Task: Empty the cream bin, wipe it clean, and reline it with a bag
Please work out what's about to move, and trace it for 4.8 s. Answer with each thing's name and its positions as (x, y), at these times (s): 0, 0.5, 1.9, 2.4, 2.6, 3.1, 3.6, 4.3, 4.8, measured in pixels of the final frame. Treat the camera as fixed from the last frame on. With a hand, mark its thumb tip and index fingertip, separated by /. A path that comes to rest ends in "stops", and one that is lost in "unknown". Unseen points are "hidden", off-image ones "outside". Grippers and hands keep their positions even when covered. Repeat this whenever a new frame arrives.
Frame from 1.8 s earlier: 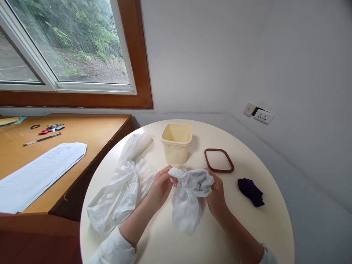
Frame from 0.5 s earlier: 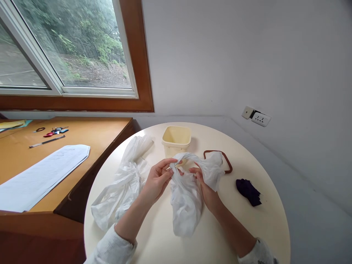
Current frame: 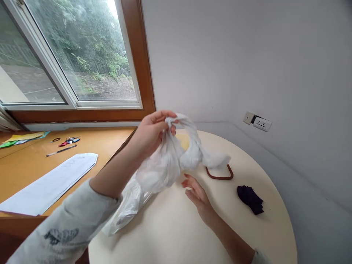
white plastic bag with crumpled paper inside: (168, 158) (179, 119) (189, 147) (189, 151) (187, 148) (191, 154) (191, 156) (194, 163) (202, 172)
cream plastic bin: (183, 142) (183, 142) (183, 142) (183, 142) (183, 142) (183, 142) (183, 142) (180, 158) (184, 176)
left hand: (173, 126)/(175, 117) (177, 98)/(180, 88) (184, 149)/(182, 142) (178, 142)/(181, 142) (177, 139)/(180, 140) (180, 152)/(181, 147) (180, 157)/(179, 156) (184, 165)/(182, 165) (176, 186)/(180, 185)
right hand: (187, 190)/(184, 177) (184, 195)/(181, 180) (180, 199)/(176, 187) (179, 202)/(175, 189) (179, 203)/(175, 190) (178, 204)/(174, 191) (179, 203)/(174, 191) (193, 180)/(185, 176) (208, 172)/(206, 172)

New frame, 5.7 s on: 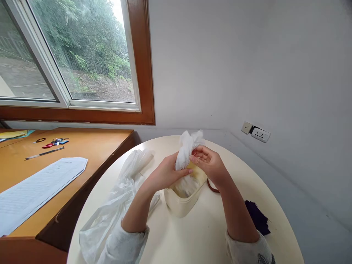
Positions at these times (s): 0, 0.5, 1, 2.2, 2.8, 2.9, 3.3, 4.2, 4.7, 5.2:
white plastic bag with crumpled paper inside: (186, 156) (182, 155) (176, 154) (181, 166) (177, 160) (175, 159) (173, 162) (191, 165) (198, 161) (199, 192)
left hand: (193, 168)/(193, 160) (188, 162)/(189, 157) (178, 153)/(176, 150) (160, 151)/(156, 156) (137, 139)/(133, 145) (132, 138)/(128, 144) (122, 143)/(108, 140) (181, 181)/(181, 170) (178, 181)/(185, 179) (188, 203)/(195, 187)
right hand: (191, 156)/(190, 152) (187, 161)/(187, 164) (201, 148)/(199, 153) (219, 144)/(215, 147) (221, 144)/(218, 146) (221, 144)/(218, 146) (218, 145)/(218, 146) (205, 150)/(205, 155) (223, 142)/(217, 141) (219, 170)/(223, 175)

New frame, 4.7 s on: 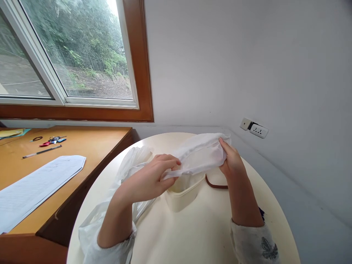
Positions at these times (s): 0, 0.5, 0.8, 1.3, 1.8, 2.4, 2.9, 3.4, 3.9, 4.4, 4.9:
white plastic bag with crumpled paper inside: (195, 157) (196, 187) (186, 190) (183, 183) (185, 178) (182, 188) (185, 192) (184, 192) (182, 192) (183, 199) (181, 199)
left hand: (175, 176)/(182, 174) (185, 198)/(191, 182) (176, 177)/(173, 172) (159, 145)/(157, 149) (163, 154)/(159, 154) (185, 172)/(187, 176) (179, 187)/(180, 194) (170, 195)/(173, 201) (175, 167)/(172, 159) (170, 158)/(170, 165) (166, 159)/(159, 165)
right hand: (220, 138)/(215, 137) (216, 165)/(221, 170) (212, 165)/(217, 170) (214, 181)/(213, 179) (215, 178)/(211, 167) (188, 189)/(183, 181) (201, 190)/(198, 195) (208, 183)/(212, 189) (201, 158)/(200, 160) (196, 166)/(196, 168) (195, 158)/(195, 163)

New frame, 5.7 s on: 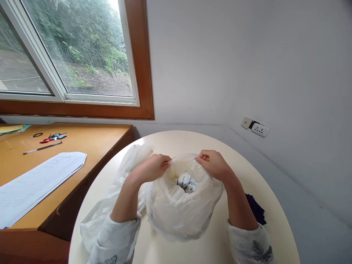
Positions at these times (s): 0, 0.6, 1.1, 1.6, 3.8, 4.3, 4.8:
left hand: (170, 165)/(164, 171) (174, 163)/(163, 169) (175, 161)/(175, 160) (171, 158)/(165, 166) (162, 151)/(164, 152) (181, 169)/(171, 175) (174, 178)/(164, 180)
right hand: (198, 158)/(203, 165) (198, 155)/(196, 159) (188, 160)/(185, 153) (193, 153)/(197, 163) (202, 154)/(199, 156) (193, 161)/(190, 173) (198, 187)/(202, 186)

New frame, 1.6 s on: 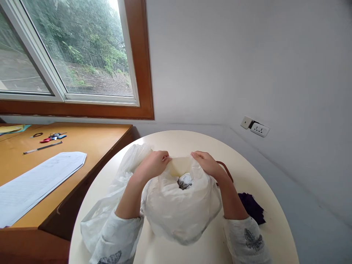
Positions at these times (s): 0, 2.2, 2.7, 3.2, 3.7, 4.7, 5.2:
white plastic bag with crumpled paper inside: (181, 201) (185, 192) (187, 193) (186, 195) (186, 189) stops
cream plastic bin: (182, 189) (182, 189) (182, 189) (184, 185) (185, 182) stops
left hand: (172, 158)/(165, 166) (162, 151)/(164, 152) (182, 169)/(172, 175) (174, 178)/(165, 180) (173, 177)/(169, 179) (168, 143)/(178, 146) (176, 168)/(179, 164)
right hand: (193, 153)/(197, 163) (202, 154)/(199, 156) (193, 161)/(191, 173) (198, 187)/(202, 186) (196, 183)/(199, 181) (204, 145)/(191, 145) (200, 166)/(194, 161)

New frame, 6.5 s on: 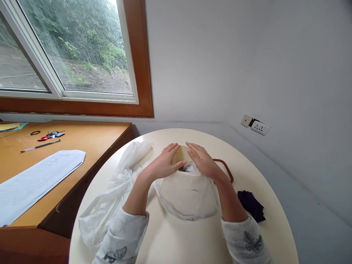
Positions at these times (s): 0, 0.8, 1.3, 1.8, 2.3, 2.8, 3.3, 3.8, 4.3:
brown square bin rim: (220, 171) (220, 171) (219, 171) (220, 161) (221, 150) (228, 139) (204, 151) (194, 156) (193, 152)
left hand: (186, 161)/(180, 145) (180, 169)/(174, 144) (173, 148)/(173, 148) (169, 144)/(169, 147) (162, 139)/(160, 142) (164, 146)/(159, 149) (170, 155)/(159, 160) (171, 156)/(162, 165) (172, 145)/(169, 162)
right hand: (190, 150)/(186, 142) (195, 148)/(193, 140) (221, 163)/(223, 160) unknown

